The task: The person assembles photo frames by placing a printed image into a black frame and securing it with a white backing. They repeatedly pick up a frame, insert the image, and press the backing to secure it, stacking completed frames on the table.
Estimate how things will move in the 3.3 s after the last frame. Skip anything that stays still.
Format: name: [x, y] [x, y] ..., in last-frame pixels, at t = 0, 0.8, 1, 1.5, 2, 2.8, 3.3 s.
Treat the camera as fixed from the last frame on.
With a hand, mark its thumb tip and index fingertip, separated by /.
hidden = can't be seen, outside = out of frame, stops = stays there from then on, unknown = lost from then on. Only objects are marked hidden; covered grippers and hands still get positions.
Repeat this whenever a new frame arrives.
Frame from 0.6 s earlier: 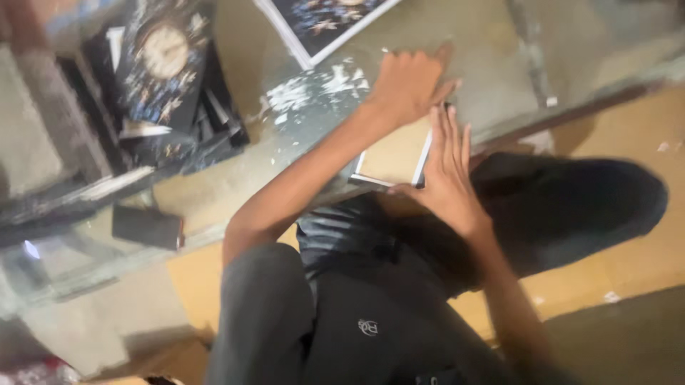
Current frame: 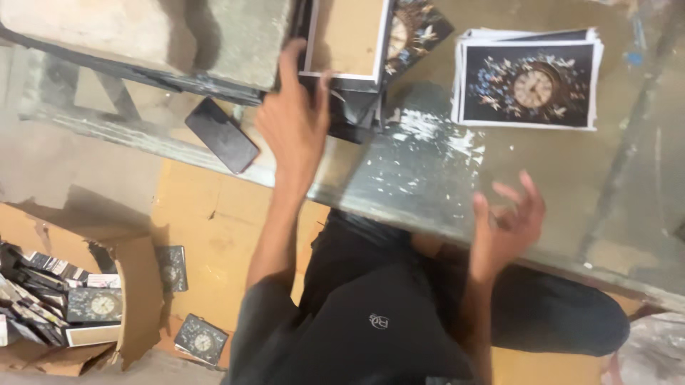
black frame with white-edged tan backing: [345, 37] [329, 68] [320, 124] hidden hidden hidden [442, 182]
stack of black frames: [366, 73] [333, 78] [321, 130] [460, 197] [461, 197] [456, 200] [449, 164]
left hand: [332, 73]/[306, 42] [310, 132]/[298, 128] [313, 150]/[308, 142] [413, 206]/[415, 152] [443, 202]/[433, 122] [450, 210]/[485, 191] [407, 169]/[392, 128]
right hand: [476, 196]/[524, 176] [321, 73]/outside [317, 126]/[353, 43] [463, 219]/[516, 189] [450, 231]/[526, 185] [463, 211]/[499, 198] [458, 210]/[519, 174]

